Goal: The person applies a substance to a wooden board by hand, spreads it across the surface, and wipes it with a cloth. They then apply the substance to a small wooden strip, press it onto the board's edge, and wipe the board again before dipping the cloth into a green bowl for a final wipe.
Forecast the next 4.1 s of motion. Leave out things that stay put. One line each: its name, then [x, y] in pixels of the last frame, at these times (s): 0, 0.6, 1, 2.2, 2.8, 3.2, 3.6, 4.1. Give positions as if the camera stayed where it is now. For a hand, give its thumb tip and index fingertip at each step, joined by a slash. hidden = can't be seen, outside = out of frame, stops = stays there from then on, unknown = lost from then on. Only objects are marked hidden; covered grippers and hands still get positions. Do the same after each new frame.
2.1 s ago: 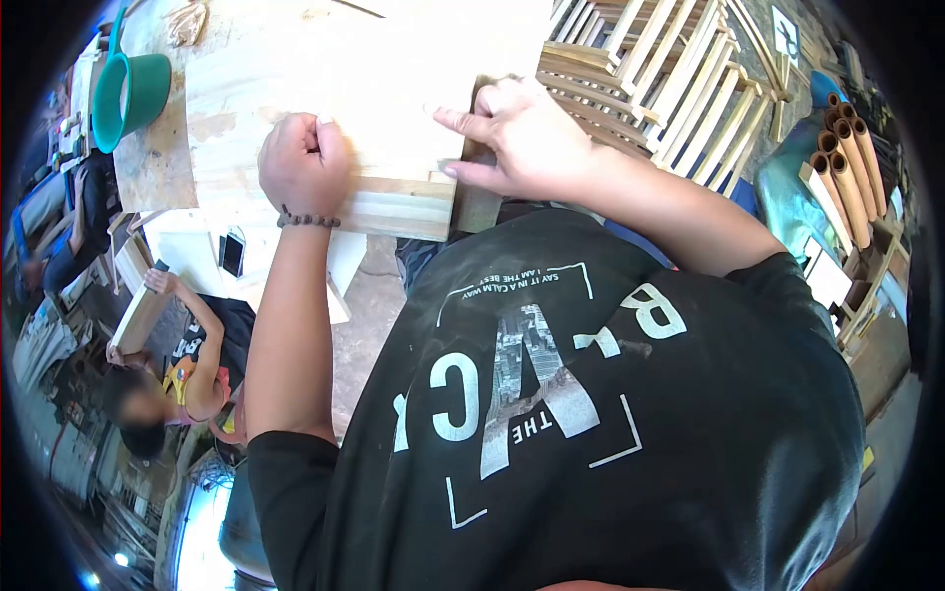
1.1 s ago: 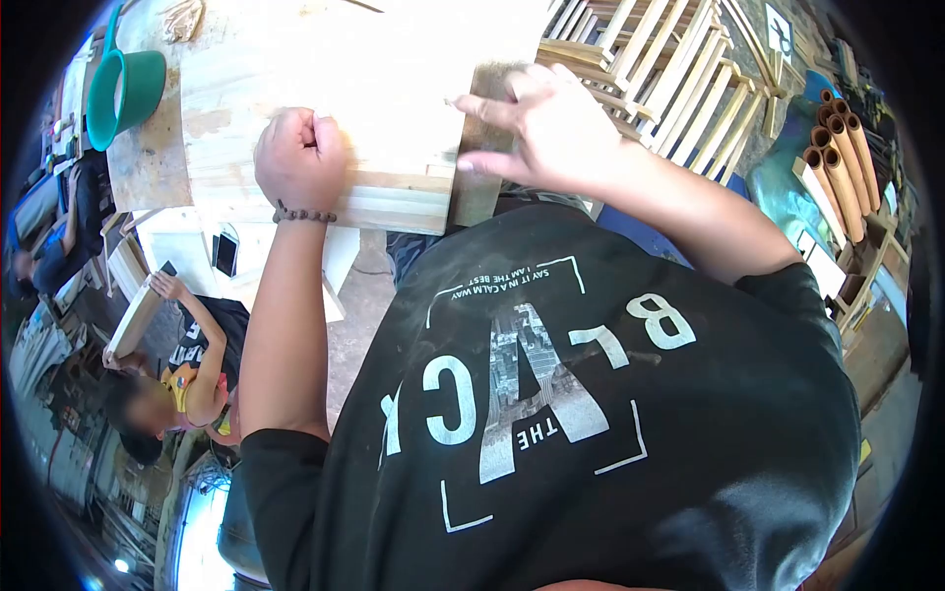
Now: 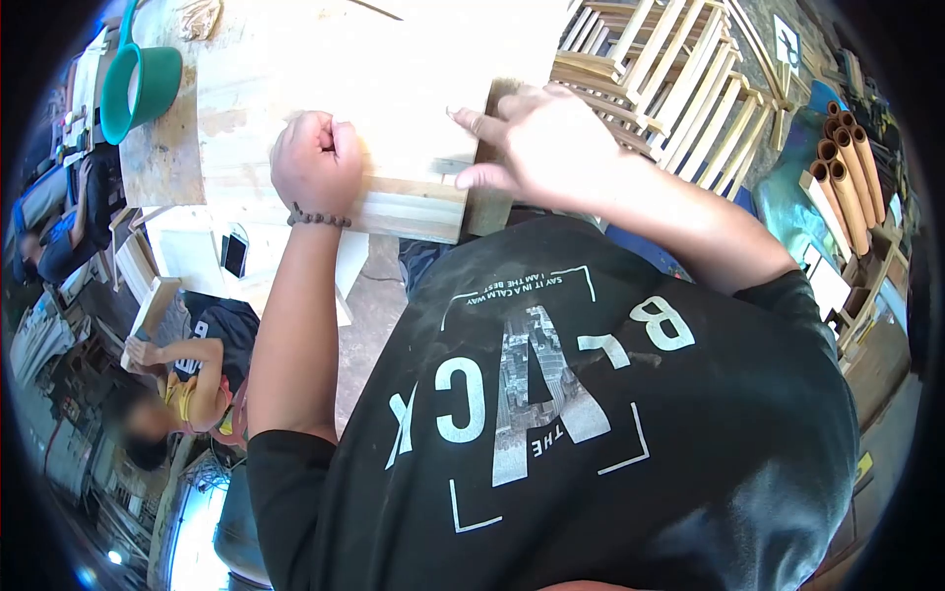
large laminated wooden board: [354, 111] [354, 111] [354, 111] [354, 111] [354, 111] [361, 106] [375, 104] [373, 106]
left hand: [336, 124]/[332, 142] [337, 123]/[333, 138] [338, 121]/[334, 138] [336, 123]/[332, 137] [334, 127]/[315, 107] [192, 164]/[176, 149] [201, 159]/[190, 140] [207, 155]/[208, 132]
right hand: [469, 183]/[469, 110] [463, 181]/[457, 107] [472, 158]/[455, 95] [440, 151]/[427, 123] [446, 152]/[463, 96] [389, 180]/[409, 129] [420, 151]/[528, 96] [448, 119]/[545, 61]

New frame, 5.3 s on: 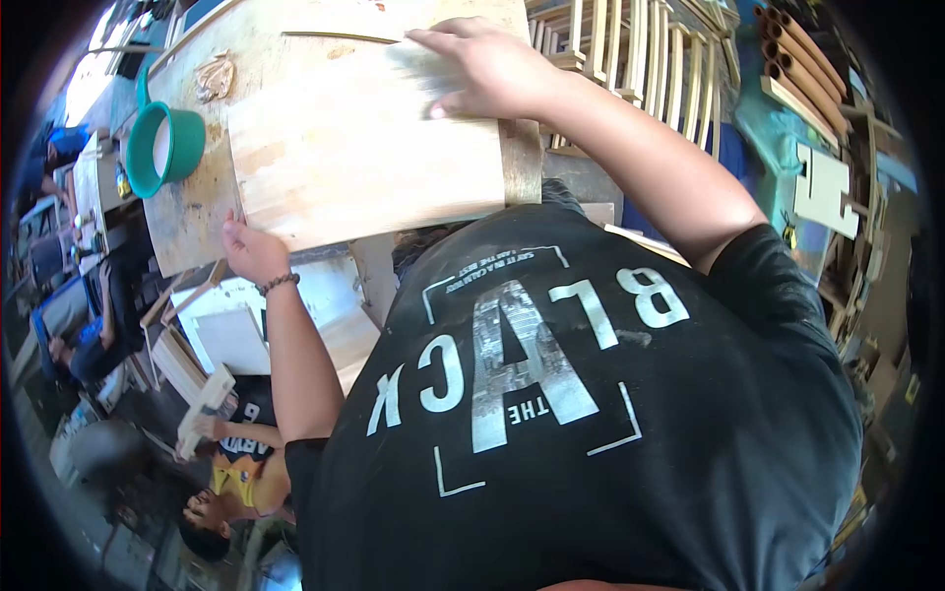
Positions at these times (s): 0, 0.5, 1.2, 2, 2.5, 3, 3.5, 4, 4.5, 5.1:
right hand: [437, 101]/[415, 27] [400, 107]/[332, 51] [398, 100]/[334, 50] [396, 96]/[301, 67] [395, 96]/[290, 78] [390, 113]/[300, 66] [397, 117]/[351, 36] [391, 110]/[322, 39] [396, 99]/[382, 60] [436, 15]/outside

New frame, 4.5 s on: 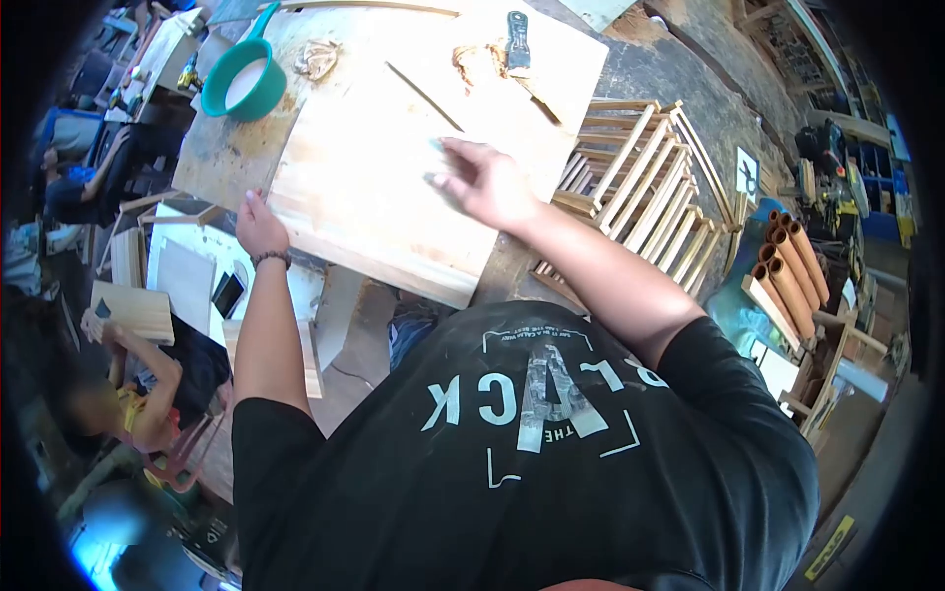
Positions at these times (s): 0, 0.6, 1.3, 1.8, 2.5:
crumpled stained cloth: [314, 59] [314, 59] [314, 59] [307, 60] [246, 85]
left hand: [250, 191]/[259, 192] [251, 190]/[265, 189] [254, 185]/[256, 173] [247, 164]/[245, 159] [245, 166]/[241, 160]
right hand: [438, 181]/[445, 143] [504, 127]/[492, 96] [486, 127]/[490, 123] [303, 66]/[305, 39] [246, 91]/[249, 85]

